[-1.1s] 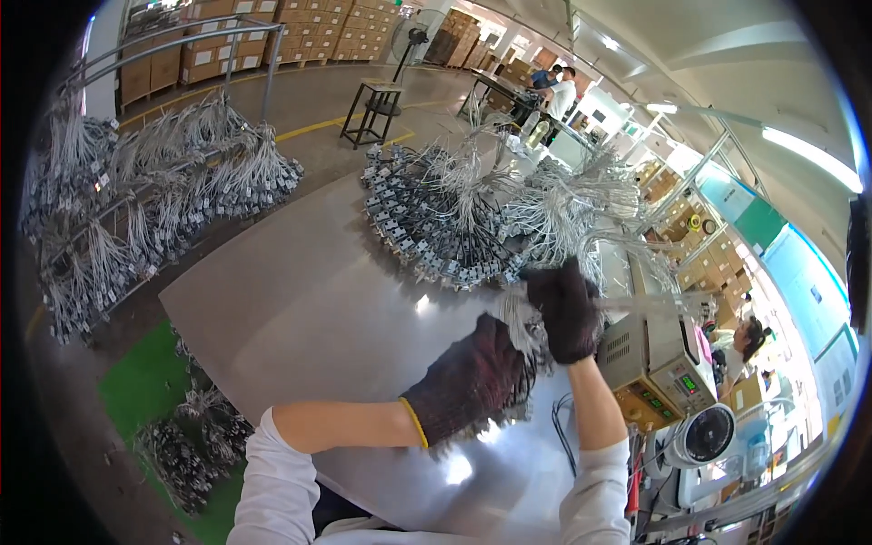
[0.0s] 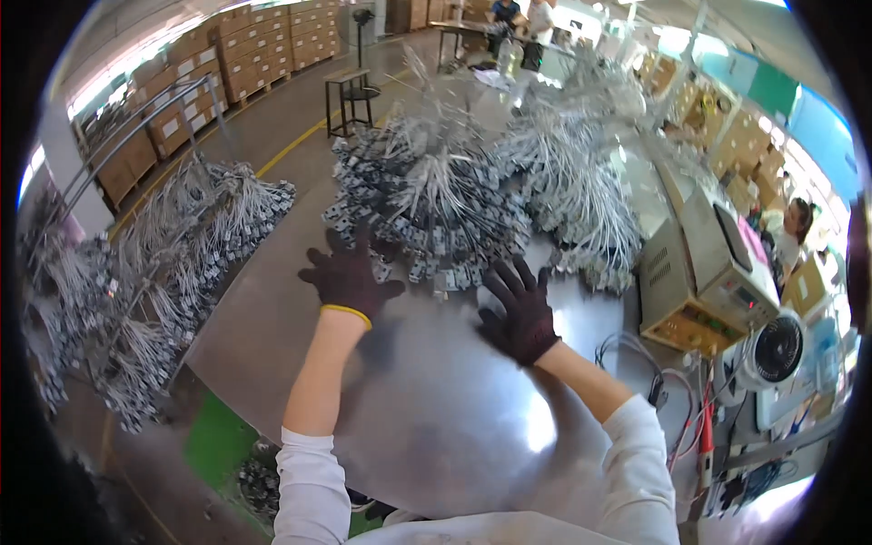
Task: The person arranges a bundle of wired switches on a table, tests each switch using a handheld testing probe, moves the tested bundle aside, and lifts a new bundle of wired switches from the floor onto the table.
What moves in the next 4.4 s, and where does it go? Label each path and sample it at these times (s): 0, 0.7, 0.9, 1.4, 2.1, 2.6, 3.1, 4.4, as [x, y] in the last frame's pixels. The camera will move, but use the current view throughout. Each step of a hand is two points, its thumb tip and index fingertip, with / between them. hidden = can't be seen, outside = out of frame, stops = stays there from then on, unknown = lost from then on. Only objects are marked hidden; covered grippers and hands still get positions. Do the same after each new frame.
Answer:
large pile of wired switches: [429, 204] [436, 192] [431, 187] [439, 172] [450, 155] [277, 366] stops
left hand: [397, 286]/[360, 223] [422, 251]/[382, 185] [408, 235]/[382, 173] [404, 198]/[394, 150] [420, 186]/[403, 153] [458, 270]/[463, 240] [527, 328]/[534, 305] [388, 487]/[385, 468]
right hand: [486, 317]/[487, 278] [490, 294]/[484, 254] [470, 281]/[467, 244] [434, 257]/[438, 234] [456, 235]/[459, 225] [485, 261]/[488, 252] [515, 285]/[518, 265] [478, 386]/[480, 354]

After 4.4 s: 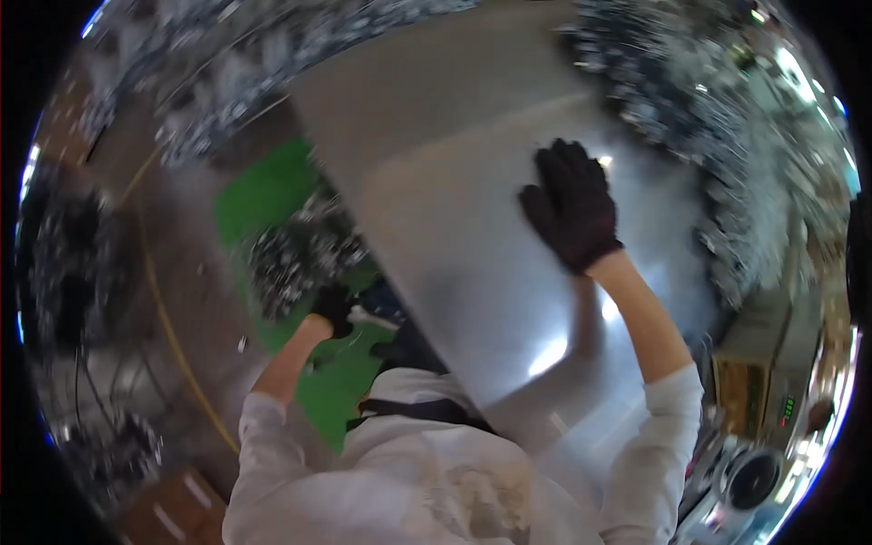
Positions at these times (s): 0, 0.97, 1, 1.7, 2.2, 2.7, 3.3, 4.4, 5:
small bundle of wired switches: [331, 243] [331, 243] [331, 243] [228, 274] [230, 290] [181, 334] [240, 395] [664, 169] [717, 199]
single white wire: hidden hidden hidden hidden hidden hidden hidden outside [634, 124]
left hand: [350, 325]/[353, 299] [247, 315]/[240, 312] [248, 307]/[240, 305] [248, 303]/[254, 310] [247, 328]/[249, 320] [163, 403]/[173, 409] unknown
right hand: [534, 193]/[550, 152] [176, 237]/[177, 228] [176, 236]/[177, 227] [172, 218]/[181, 209] [178, 225]/[196, 212] [178, 242]/[192, 228] [61, 371]/[100, 327] [647, 93]/[612, 103] [799, 116]/[786, 85]

